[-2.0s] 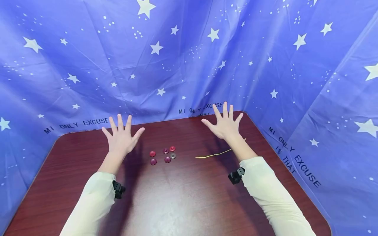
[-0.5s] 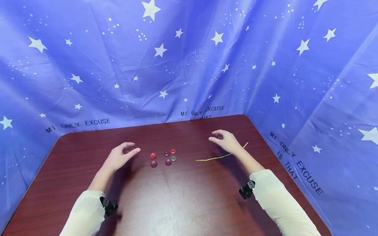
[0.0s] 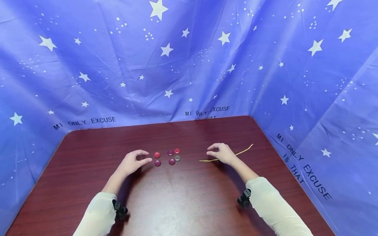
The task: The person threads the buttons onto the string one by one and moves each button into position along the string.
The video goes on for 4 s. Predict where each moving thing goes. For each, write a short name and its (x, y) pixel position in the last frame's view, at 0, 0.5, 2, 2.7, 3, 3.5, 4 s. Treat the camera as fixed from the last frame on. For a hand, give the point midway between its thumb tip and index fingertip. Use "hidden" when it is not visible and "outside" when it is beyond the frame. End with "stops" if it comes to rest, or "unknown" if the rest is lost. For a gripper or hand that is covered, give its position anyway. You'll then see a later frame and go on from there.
yellow string: (236, 155) (228, 157) (225, 153) (223, 154) (223, 154) (221, 153) (219, 153)
purple button: (158, 163) (158, 163) (157, 162) (156, 157) (157, 155) (159, 153) (163, 153)
left hand: (151, 158) (157, 163) (159, 164) (158, 159) (160, 157) (163, 155) (165, 155)
right hand: (210, 153) (206, 161) (203, 159) (201, 156) (200, 155) (199, 155) (197, 155)

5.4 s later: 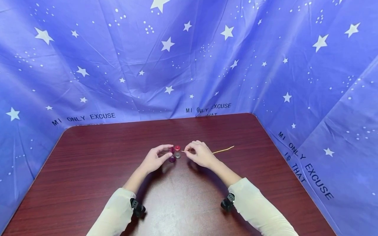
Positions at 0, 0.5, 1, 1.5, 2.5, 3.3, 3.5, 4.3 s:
right hand: (188, 153) (185, 154) (184, 155) (184, 155) (183, 156) (182, 156) (182, 155) (180, 152)

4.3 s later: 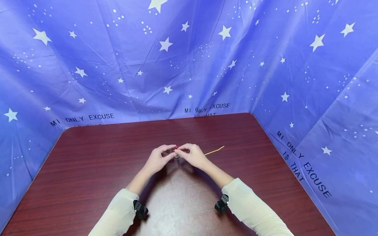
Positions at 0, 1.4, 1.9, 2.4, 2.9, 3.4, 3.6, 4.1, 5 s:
yellow string: (206, 154) (206, 154) (206, 154) (207, 154) (209, 153) (183, 152) (185, 152) (189, 152) (194, 151)
purple button: (175, 149) (177, 150) (176, 150) (178, 151) (182, 151) (185, 151) (188, 151) (192, 150) (199, 150)
left hand: (178, 151) (178, 153) (178, 153) (176, 153) (175, 153) (174, 153) (174, 153) stops
right hand: (178, 152) (180, 153) (178, 152) (180, 153) (184, 153) (187, 153) (189, 152) (194, 152) (201, 151)

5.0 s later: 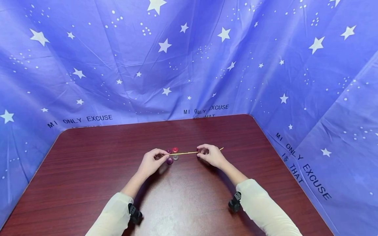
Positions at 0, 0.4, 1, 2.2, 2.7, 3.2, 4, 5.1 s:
purple button: (198, 151) (200, 151) (203, 151) (207, 151) (208, 151) (209, 152) (210, 152) hidden
right hand: (200, 152) (202, 152) (205, 152) (209, 153) (210, 153) (212, 154) (212, 154) (203, 150)

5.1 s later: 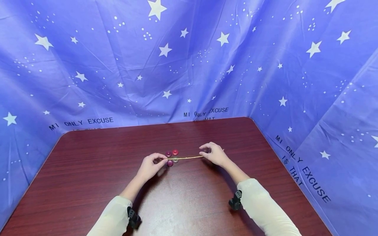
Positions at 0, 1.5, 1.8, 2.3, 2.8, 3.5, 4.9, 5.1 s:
yellow string: (194, 157) (203, 156) (202, 157) (203, 157) (203, 157) stops
right hand: (203, 152) (176, 158) (175, 159) (176, 160) (177, 161) (178, 159) stops

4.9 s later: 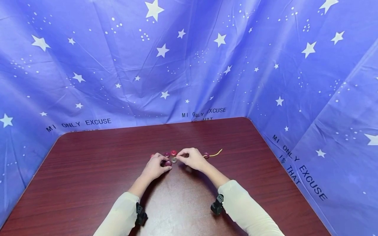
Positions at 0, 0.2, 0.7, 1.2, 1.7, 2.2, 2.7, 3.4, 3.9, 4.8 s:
purple button: (168, 164) (168, 163) (168, 162) (168, 159) (168, 157) (169, 156) (170, 154) stops
left hand: (172, 165) (172, 165) (171, 164) (171, 161) (171, 159) (171, 158) (172, 156) stops

